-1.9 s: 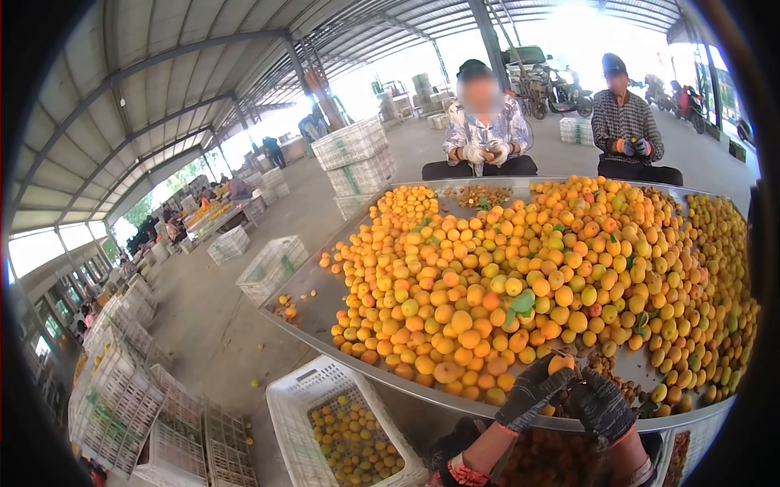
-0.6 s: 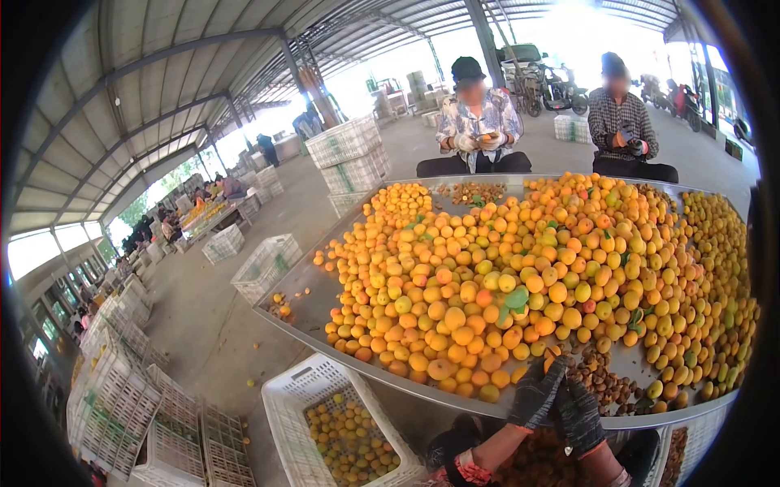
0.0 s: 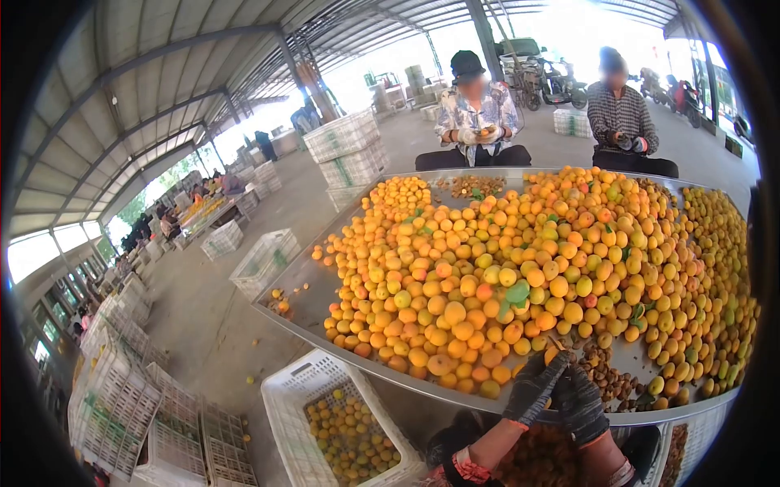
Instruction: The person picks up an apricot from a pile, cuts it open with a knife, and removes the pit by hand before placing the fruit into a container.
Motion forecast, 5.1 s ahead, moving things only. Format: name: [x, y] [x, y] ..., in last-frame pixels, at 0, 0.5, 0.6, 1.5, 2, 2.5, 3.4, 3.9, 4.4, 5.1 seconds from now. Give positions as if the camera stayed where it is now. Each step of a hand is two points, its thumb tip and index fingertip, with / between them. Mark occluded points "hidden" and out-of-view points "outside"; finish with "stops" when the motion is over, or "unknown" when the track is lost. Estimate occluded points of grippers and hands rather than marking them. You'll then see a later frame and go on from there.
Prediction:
curved knife with red handle: [562, 349] [560, 348] [560, 349] [560, 349] [593, 367] [561, 374] [557, 377] [556, 375] [560, 370] [565, 374]
left hand: [560, 357]/[561, 351] [562, 358]/[557, 353] [564, 359]/[557, 354] [561, 358]/[559, 353] [537, 345]/[554, 352] [527, 341]/[545, 348] [529, 345]/[547, 356] [549, 361]/[545, 355] [546, 348]/[545, 344] [553, 353]/[554, 360]
right hand: [562, 384]/[554, 371] [568, 381]/[558, 373] [573, 373]/[556, 367] [557, 384]/[548, 376] [595, 395]/[594, 382] [561, 398]/[563, 383] [555, 398]/[558, 383] [558, 394]/[560, 374] [562, 390]/[564, 370] [563, 395]/[560, 381]

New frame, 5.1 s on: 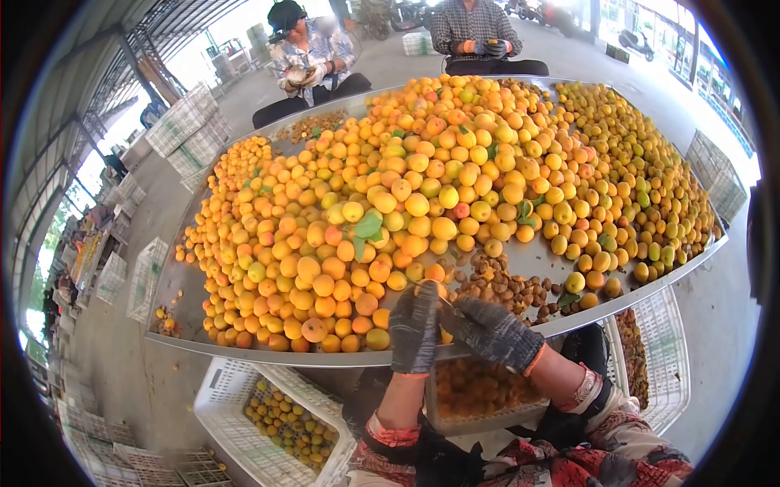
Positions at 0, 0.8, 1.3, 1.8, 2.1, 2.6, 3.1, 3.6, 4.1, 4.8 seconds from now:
orange apricot: [434, 292] [443, 307] [448, 312] [437, 288] [429, 285] [433, 287] [423, 293] [431, 294] stops
curved knife with red handle: [450, 307] [447, 282] [448, 293] [469, 274] [461, 299] [449, 292] [425, 295] [439, 304] [445, 296] [446, 295]
left hand: [426, 287]/[431, 292] [427, 294]/[438, 293] [431, 294]/[447, 289] [436, 298]/[431, 284] [438, 296]/[418, 273] [442, 299]/[425, 285] [433, 293]/[426, 288] [417, 284]/[425, 286] [438, 292]/[438, 291] [445, 299]/[441, 291]
right hand: [457, 330]/[447, 316] [447, 326]/[437, 284] [442, 330]/[447, 284] [469, 308]/[474, 268] [474, 326]/[472, 302] [460, 324]/[454, 306] [452, 332]/[444, 305] [453, 328]/[445, 312] [453, 326]/[447, 304] [465, 328]/[453, 305]

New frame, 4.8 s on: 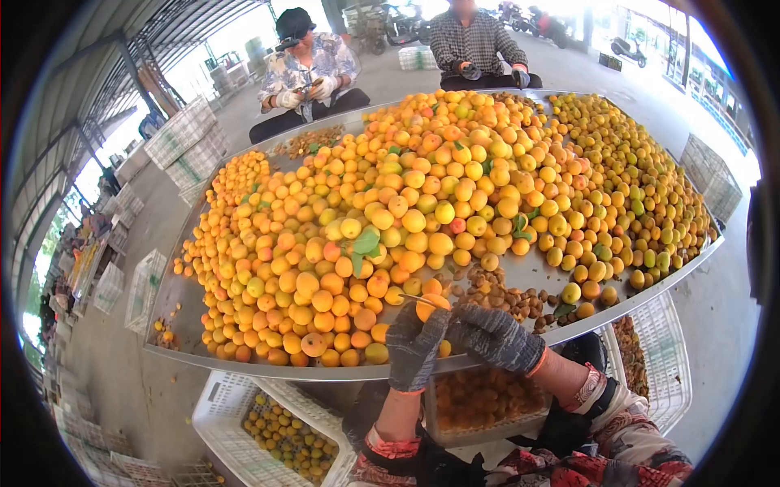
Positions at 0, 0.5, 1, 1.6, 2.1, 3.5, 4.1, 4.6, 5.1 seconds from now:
orange apricot: [431, 307] [422, 304] [426, 305] [427, 311] [452, 315] [451, 319] [444, 310] [465, 326] [456, 313]
curved knife with red handle: [444, 309] [435, 315] [436, 316] [489, 312] [450, 294] [449, 296] [488, 282] [512, 299] [496, 303]
left hand: [442, 313]/[438, 305] [417, 302]/[426, 308] [423, 308]/[431, 313] [412, 309]/[424, 306] [444, 335]/[449, 315] [434, 318]/[443, 314] [432, 312]/[440, 308] [456, 336]/[448, 323] [459, 320]/[454, 306]
right hand: [462, 341]/[451, 319] [447, 336]/[441, 323] [449, 342]/[440, 321] [485, 335]/[479, 309] [452, 334]/[444, 293] [445, 338]/[442, 295] [457, 322]/[456, 289] [486, 338]/[481, 314] [477, 332]/[479, 297]

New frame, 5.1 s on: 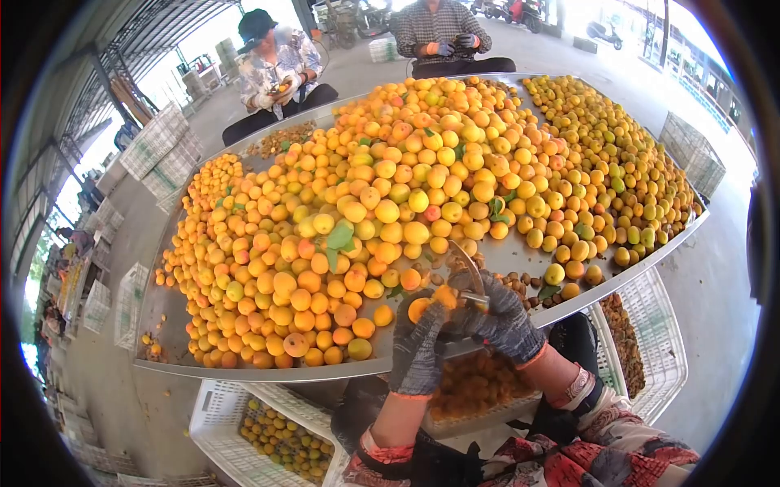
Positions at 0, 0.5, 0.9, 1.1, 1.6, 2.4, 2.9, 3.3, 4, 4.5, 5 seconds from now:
orange apricot: [434, 303] [418, 288] [419, 289] [419, 288] [418, 292] [425, 290] [422, 290] [422, 294] [425, 294] [416, 290] [433, 300]
curved knife with red handle: [475, 290] [501, 295] [491, 295] [473, 303] [452, 299] [453, 295] [450, 301] [446, 303] [441, 299] [448, 304] [455, 268]
left hand: [438, 310]/[431, 295] [424, 302]/[418, 286] [433, 307]/[421, 288] [429, 304]/[421, 286] [429, 303]/[418, 285] [433, 302]/[417, 285] [424, 302]/[414, 283] [423, 305]/[414, 286] [431, 306]/[418, 290] [420, 299]/[409, 283] [446, 313]/[427, 288]
right hand: [457, 321]/[457, 285] [499, 306]/[490, 288] [495, 311]/[489, 296] [482, 324]/[477, 304] [462, 326]/[461, 302] [461, 321]/[457, 297] [463, 328]/[458, 304] [459, 333]/[451, 310] [455, 331]/[443, 311] [455, 321]/[447, 300] [452, 299]/[447, 290]

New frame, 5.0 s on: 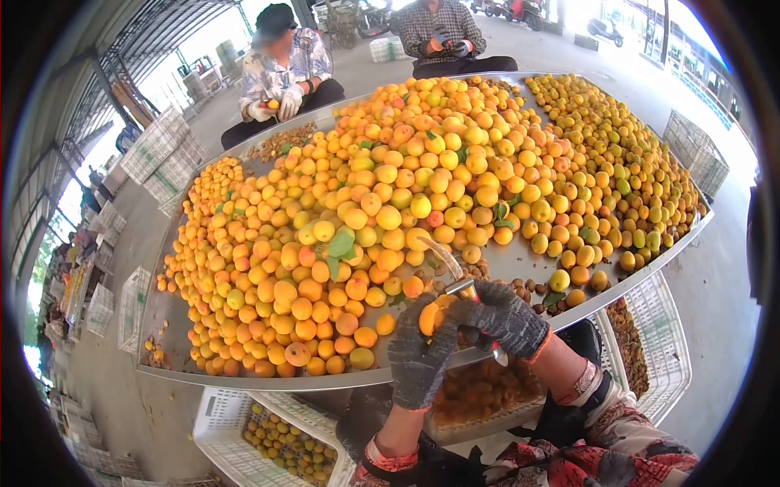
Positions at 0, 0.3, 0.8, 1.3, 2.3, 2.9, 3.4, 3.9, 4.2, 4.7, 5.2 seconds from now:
orange apricot: [435, 313] [434, 314] [432, 315] [436, 315] [427, 299] [432, 301] [433, 302] [448, 318] [445, 321] [438, 320] [430, 316]
curved knife with red handle: [458, 280] [456, 281] [457, 279] [454, 284] [478, 300] [450, 310] [476, 309] [544, 217] [504, 231] [496, 238] [490, 240]
left hand: [449, 325]/[429, 300] [443, 323]/[434, 308] [433, 321]/[426, 308] [437, 318]/[430, 309] [414, 311]/[417, 304] [423, 313]/[421, 301] [426, 314]/[424, 301] [431, 314]/[437, 307] [415, 309]/[431, 300] [443, 321]/[413, 306] [436, 318]/[409, 300]
right hand: [455, 312]/[450, 302] [451, 316]/[446, 303] [452, 313]/[442, 300] [455, 311]/[446, 299] [485, 321]/[481, 300] [466, 356]/[452, 329] [483, 332]/[481, 310] [525, 223]/[513, 225] [476, 242]/[480, 226] [470, 245]/[478, 231] [463, 246]/[472, 234]

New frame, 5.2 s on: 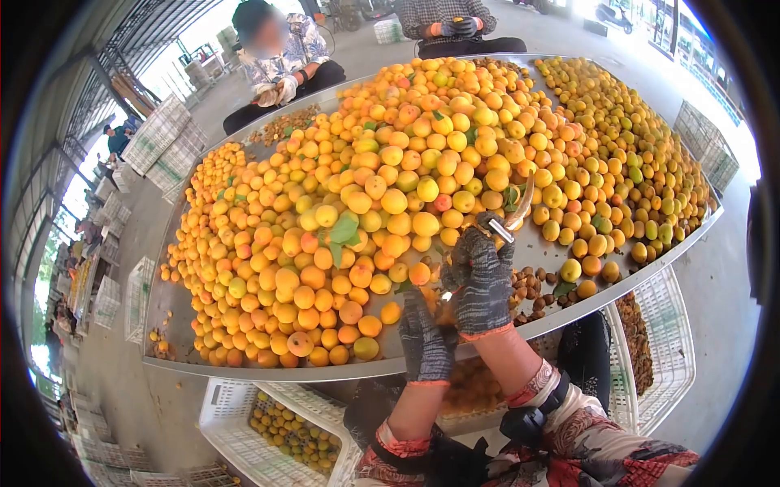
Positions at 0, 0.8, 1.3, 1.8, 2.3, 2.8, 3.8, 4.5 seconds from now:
orange apricot: [436, 306] [451, 321] [442, 322] [440, 311] [446, 317] [451, 327] [437, 320] [441, 316]
curved knife with red handle: [502, 228] [460, 232] [484, 244] [511, 244] [483, 242] [468, 276] [521, 262] [506, 240]
left hand: [443, 308]/[415, 288] [445, 309]/[427, 288] [440, 307]/[422, 282] [407, 296]/[424, 283] [432, 303]/[419, 288] [449, 313]/[426, 290] [436, 307]/[415, 290] [434, 311]/[415, 293]
right hand: [473, 234]/[483, 220] [436, 246]/[434, 229] [442, 269]/[439, 256] [463, 263]/[463, 246] [460, 252]/[453, 241] [430, 301]/[428, 279] [454, 284]/[474, 246] [485, 252]/[474, 236]

